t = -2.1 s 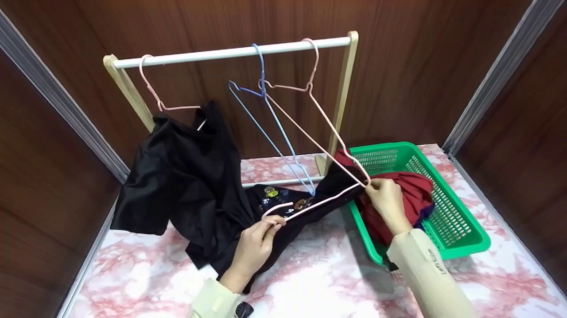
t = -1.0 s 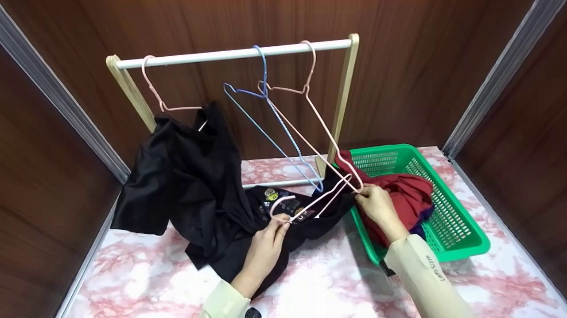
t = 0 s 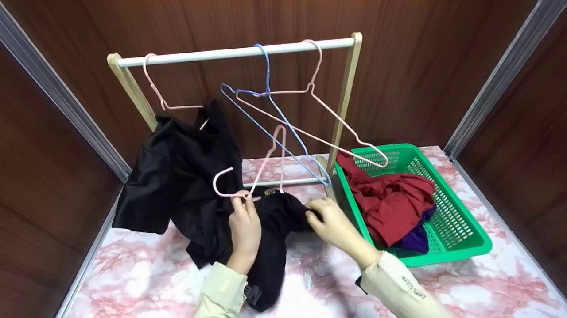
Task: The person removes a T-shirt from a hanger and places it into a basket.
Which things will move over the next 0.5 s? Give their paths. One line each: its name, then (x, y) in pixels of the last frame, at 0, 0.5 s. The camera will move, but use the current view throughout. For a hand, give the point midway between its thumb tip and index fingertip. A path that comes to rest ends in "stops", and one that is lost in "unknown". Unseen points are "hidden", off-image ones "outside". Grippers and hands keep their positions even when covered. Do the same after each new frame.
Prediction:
black printed T-shirt: (275, 234) (285, 249)
right hand: (310, 209) (285, 235)

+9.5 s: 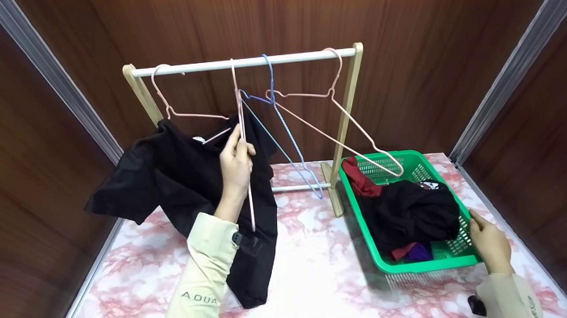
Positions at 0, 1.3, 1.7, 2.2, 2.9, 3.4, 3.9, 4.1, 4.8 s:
plain black T-shirt: (193, 183) (193, 183) (193, 183) (193, 183) (198, 187) (215, 188) (220, 180) (218, 174) (220, 170)
pink wire hanger: (179, 118) (179, 118) (179, 118) (179, 118) (179, 118) (189, 117) (191, 115) (187, 112) (178, 125)
left hand: (247, 129) (235, 119) (242, 125) (213, 129) (152, 143) (177, 151) (185, 157) (182, 154) (180, 173)

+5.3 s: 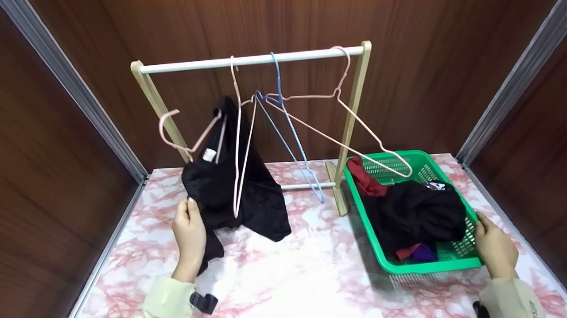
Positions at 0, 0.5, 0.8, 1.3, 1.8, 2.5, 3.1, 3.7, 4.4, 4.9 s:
plain black T-shirt: (230, 185) (241, 195) (246, 200) (246, 202) (246, 204) (247, 206) (244, 213) (245, 210) (248, 208) (249, 208)
pink wire hanger: (197, 154) (216, 166) (229, 175) (232, 183) (233, 186) (236, 196) (247, 209) (257, 208) (266, 218) (265, 224)
left hand: (198, 201) (215, 206) (231, 214) (236, 222) (232, 218) (229, 232) (238, 241) (239, 237) (248, 237) (265, 227)
right hand: (481, 213) (481, 213) (482, 212) (482, 212) (483, 209) (350, 209) (305, 188) (302, 178) (315, 187) (317, 186)

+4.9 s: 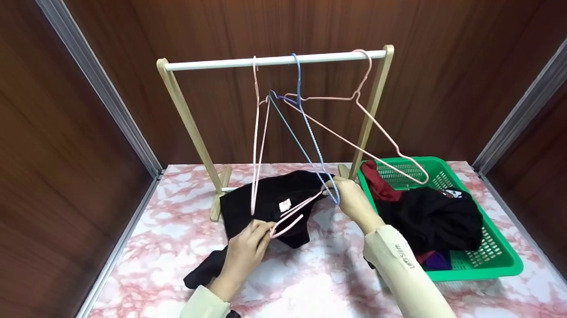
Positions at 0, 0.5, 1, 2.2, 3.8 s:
plain black T-shirt: (266, 207) (268, 211) (271, 215) (281, 233) (288, 251)
pink wire hanger: (279, 223) (272, 218) (268, 215) (284, 201) (295, 196)
left hand: (279, 226) (269, 222) (267, 222) (283, 209) (302, 209)
right hand: (331, 188) (343, 173) (347, 180) (306, 235) (298, 236)

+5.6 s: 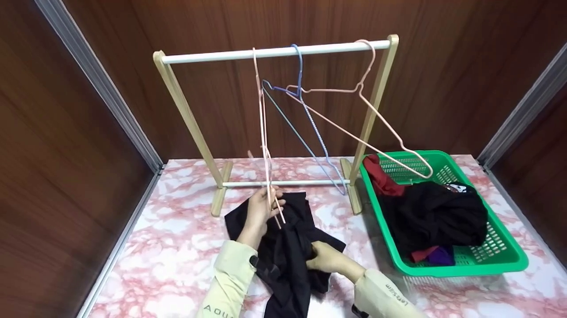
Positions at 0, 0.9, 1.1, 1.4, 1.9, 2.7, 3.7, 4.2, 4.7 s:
plain black T-shirt: hidden (290, 250) (290, 250) (292, 249) (294, 248) (315, 228) hidden hidden (474, 183)
pink wire hanger: (270, 184) (276, 187) (275, 187) (271, 190) (265, 198) (258, 190) (249, 185) (245, 176) (240, 169)
left hand: (282, 187) (286, 183) (287, 183) (280, 181) (272, 184) (259, 174) (249, 161) (246, 155) (239, 149)

